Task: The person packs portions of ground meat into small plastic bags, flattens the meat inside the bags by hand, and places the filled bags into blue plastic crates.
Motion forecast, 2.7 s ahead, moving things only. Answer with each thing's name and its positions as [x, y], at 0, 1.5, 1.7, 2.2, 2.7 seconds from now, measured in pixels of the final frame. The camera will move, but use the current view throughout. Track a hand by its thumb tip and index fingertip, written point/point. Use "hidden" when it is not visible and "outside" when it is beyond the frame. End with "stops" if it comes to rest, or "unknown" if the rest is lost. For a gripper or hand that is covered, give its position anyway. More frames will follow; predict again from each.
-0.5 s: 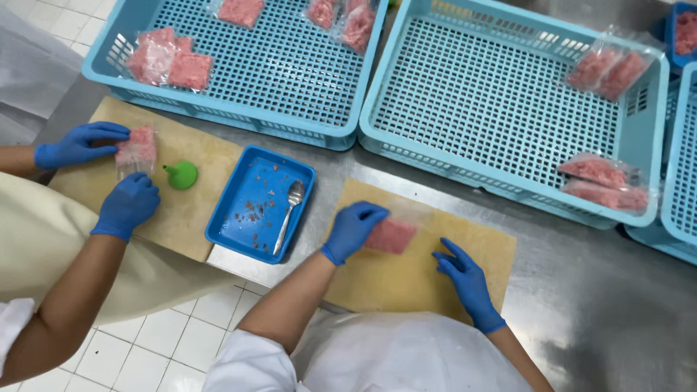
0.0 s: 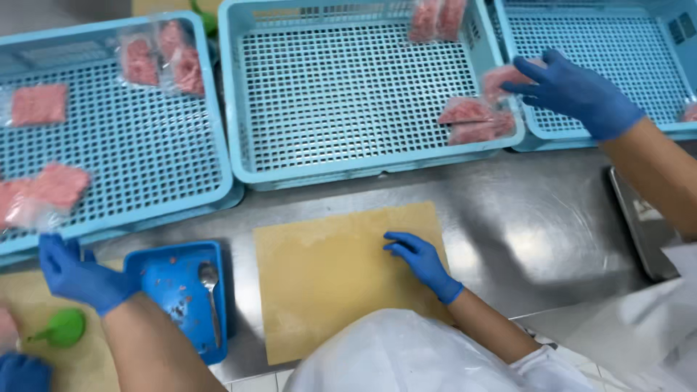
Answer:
small bag of lumpy ground meat: hidden [377, 265] [380, 276] [382, 275] [384, 283]
left hand: [70, 233]/[59, 222] [386, 291]/[369, 242] [388, 294]/[375, 254] [376, 288]/[370, 266] [369, 285]/[370, 279]
right hand: [398, 246]/[391, 236] [405, 262]/[409, 262] [403, 281]/[409, 247] [396, 271]/[394, 268] [397, 277]/[395, 270]

